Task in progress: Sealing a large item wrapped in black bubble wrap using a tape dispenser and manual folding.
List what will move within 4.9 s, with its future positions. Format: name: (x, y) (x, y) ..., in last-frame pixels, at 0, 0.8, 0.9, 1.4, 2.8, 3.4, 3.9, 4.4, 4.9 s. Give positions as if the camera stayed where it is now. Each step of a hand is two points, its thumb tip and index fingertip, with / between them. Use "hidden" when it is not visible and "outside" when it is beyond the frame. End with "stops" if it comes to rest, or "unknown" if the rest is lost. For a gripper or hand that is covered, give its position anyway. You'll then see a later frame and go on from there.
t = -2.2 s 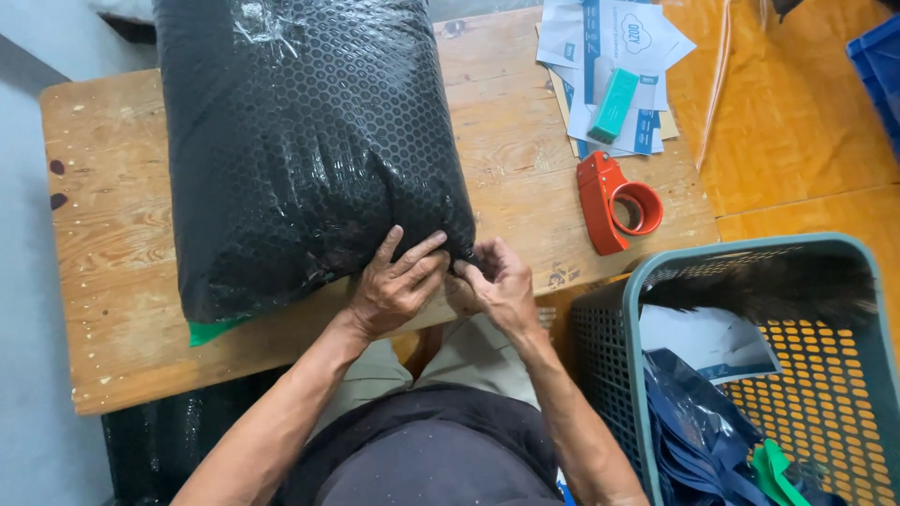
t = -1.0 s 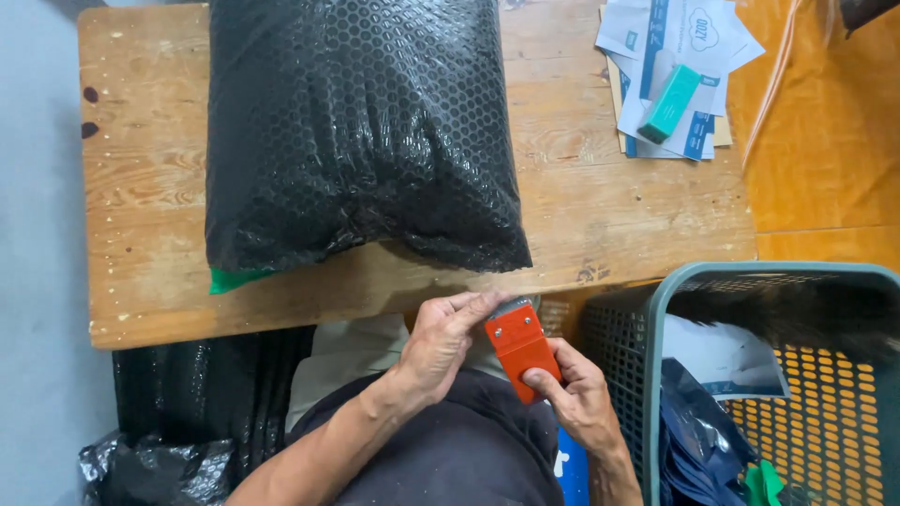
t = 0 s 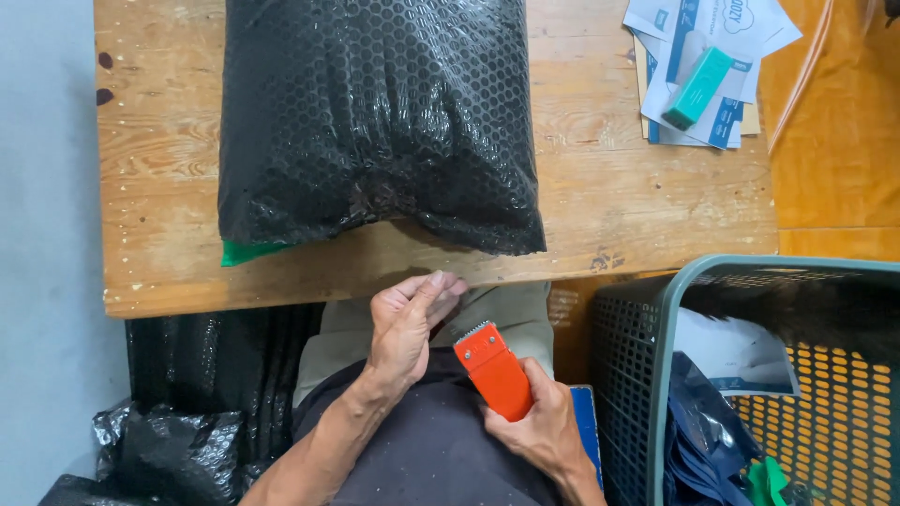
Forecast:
red tape dispenser: (494, 371) (491, 360) (492, 352) (525, 352) (657, 206) stops
piece of clear tape: (457, 315) (463, 302) (468, 305) (519, 327) (489, 292) (491, 295) (494, 298) (484, 303) (489, 312)
left hand: (441, 276)/(451, 279) (452, 288)/(463, 286) (473, 314)/(481, 297) (518, 352)/(535, 338) (435, 253)/(483, 256) (426, 256)/(483, 267) (443, 275)/(489, 277) (450, 282)/(483, 283) (469, 287)/(488, 283)
right hand: (486, 406)/(508, 386) (497, 398)/(506, 352) (495, 392)/(504, 346) (502, 370)/(525, 337) (506, 300)/(529, 282) (544, 296)/(538, 282) (500, 313)/(497, 305) (495, 316)/(497, 323) (494, 336)/(494, 338)

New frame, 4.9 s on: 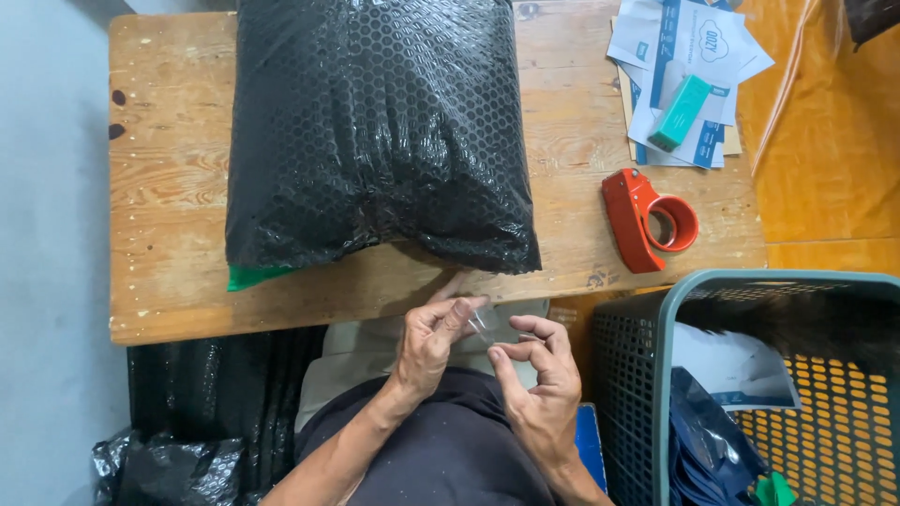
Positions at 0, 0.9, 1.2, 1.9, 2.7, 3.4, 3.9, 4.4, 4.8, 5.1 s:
piece of clear tape: (488, 326) (442, 302) (491, 329) (545, 321) (522, 324) (577, 291) (539, 312) (515, 275) (513, 260) (512, 258)
left hand: (468, 303)/(487, 299) (435, 290)/(415, 265) (488, 339)/(471, 289) (483, 268)/(493, 268) (519, 250)/(501, 253) (518, 248)/(496, 254) (510, 242)/(500, 252) (523, 230)/(505, 244) (520, 231)/(507, 245) (512, 238)/(503, 244)
right hand: (495, 350)/(494, 352) (538, 353)/(596, 316) (562, 336)/(527, 300) (565, 339)/(563, 322) (548, 341)/(500, 296) (598, 309)/(541, 283) (548, 321)/(540, 309) (511, 278)/(515, 255) (503, 253)/(511, 239) (515, 254)/(514, 242)

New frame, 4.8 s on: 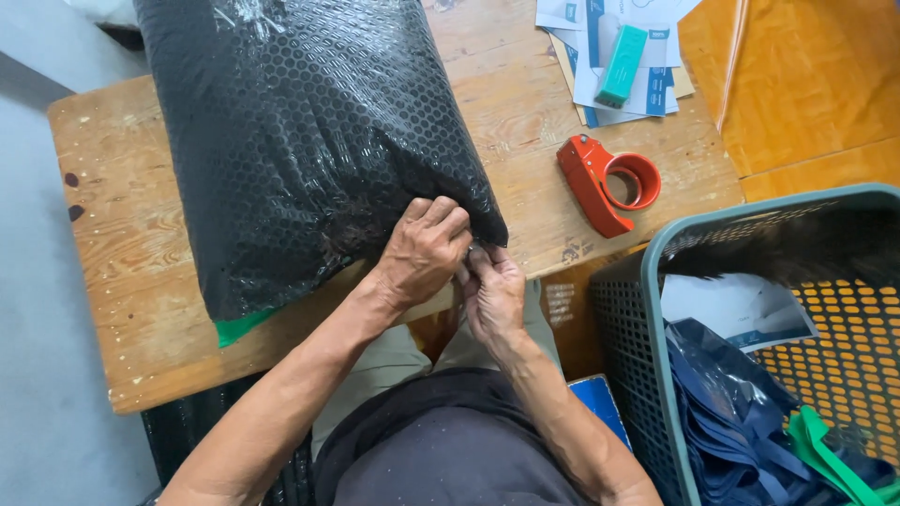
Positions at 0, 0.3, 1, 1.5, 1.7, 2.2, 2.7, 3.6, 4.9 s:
piece of clear tape: (478, 256) (474, 254) (475, 255) (466, 248) (465, 248) (452, 240) hidden hidden hidden
left hand: (467, 229)/(458, 245) (462, 238)/(456, 245) (462, 249)/(458, 255) (460, 256)/(452, 259) (459, 250)/(462, 243) (447, 243)/(437, 238) (467, 235)/(432, 240) (458, 229)/(428, 235) (455, 235)/(442, 235)
right hand: (467, 251)/(471, 235) (476, 251)/(472, 239) (471, 281)/(522, 235) (480, 253)/(477, 253) (472, 251)/(475, 248) (465, 227)/(499, 228) (466, 223)/(495, 209) (456, 222)/(482, 202) (458, 231)/(480, 214)

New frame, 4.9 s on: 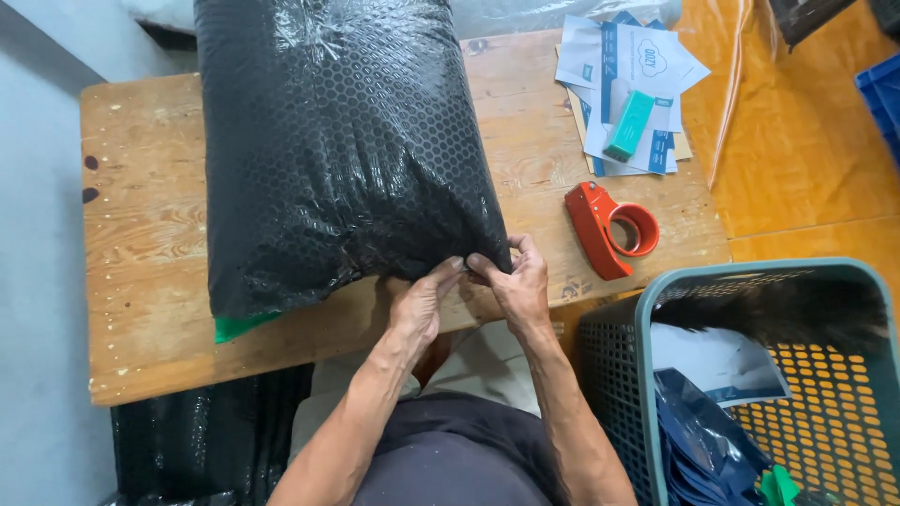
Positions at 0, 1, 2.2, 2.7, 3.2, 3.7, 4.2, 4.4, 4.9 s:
large black bubble-wrapped package: (342, 121) (361, 118) (385, 110) (379, 110) (377, 108) (393, 118) stops
red tape dispenser: (607, 229) (607, 229) (607, 229) (607, 229) (607, 229) (605, 225) (617, 295) (545, 358) (439, 387)
left hand: (466, 260)/(451, 259) (295, 304)/(278, 303) (319, 316)/(312, 302) (320, 307)/(292, 295) (315, 301)/(317, 301) (334, 283)/(323, 300) (371, 335)/(360, 334) (416, 342)/(448, 326) (381, 340)/(383, 310)
right hand: (470, 256)/(491, 242) (501, 236)/(524, 202) (338, 307)/(329, 269) (348, 268)/(349, 261) (336, 288)/(345, 288) (563, 236)/(598, 220) (628, 313)/(623, 307) (561, 379)/(551, 363) (449, 408)/(443, 389)

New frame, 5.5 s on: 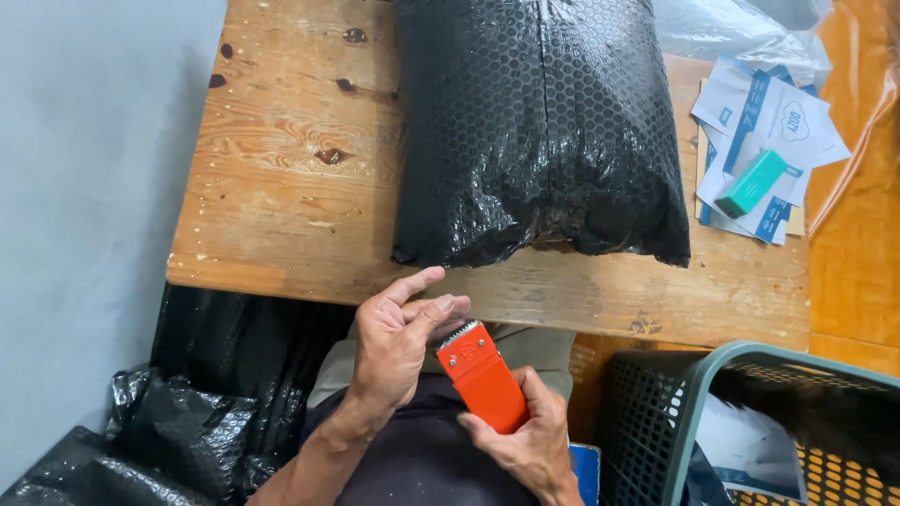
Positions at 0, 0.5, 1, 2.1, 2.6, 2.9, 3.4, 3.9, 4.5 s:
red tape dispenser: (484, 378) (489, 386) (488, 389) (482, 389) (504, 382) (566, 362) (766, 268) (717, 280) (717, 280)
piece of clear tape: (453, 322) (458, 322) (453, 313) (457, 324) (500, 345) (518, 345) (550, 344) (525, 350) (500, 362)
left hand: (450, 298)/(444, 270) (456, 300)/(447, 274) (440, 284)/(430, 258) (449, 302)/(431, 269) (519, 403)/(545, 378) (586, 494)/(620, 487) (476, 287)/(517, 266) (443, 273)/(497, 280) (445, 305)/(478, 296)
right hand: (461, 418)/(502, 400) (474, 426)/(506, 382) (493, 435)/(514, 363) (490, 437)/(504, 366) (489, 415)/(517, 371) (552, 408)/(583, 362) (701, 281)/(799, 270) (571, 348)/(618, 324) (509, 394)/(511, 384)

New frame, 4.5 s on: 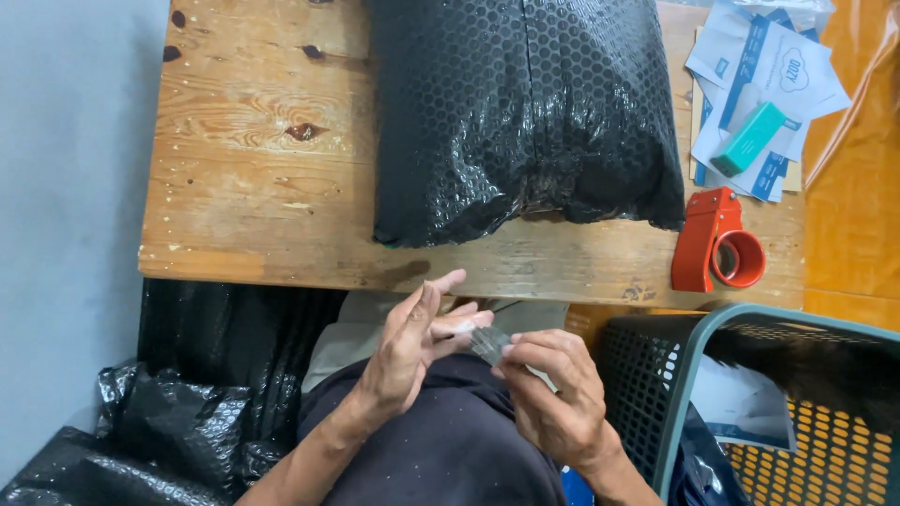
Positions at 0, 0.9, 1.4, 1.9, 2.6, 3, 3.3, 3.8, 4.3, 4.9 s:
piece of clear tape: (488, 342) (495, 345) (479, 342) (466, 325) (475, 329) (458, 316) (447, 312) (439, 230) (432, 260) (418, 263)
left hand: (427, 286)/(465, 273) (485, 327)/(503, 300) (468, 334)/(461, 333) (464, 332)/(447, 331) (398, 243)/(353, 183) (391, 231)/(414, 211) (399, 225)/(415, 223) (393, 222)/(404, 224) (406, 226)/(405, 214) (421, 227)/(423, 210)
right hand: (498, 374)/(500, 364) (533, 348)/(527, 348) (512, 352)/(507, 351) (512, 351)/(475, 321) (488, 338)/(493, 313) (472, 330)/(478, 302) (463, 332)/(469, 295) (453, 235)/(435, 195) (443, 271)/(437, 241) (428, 273)/(425, 249)

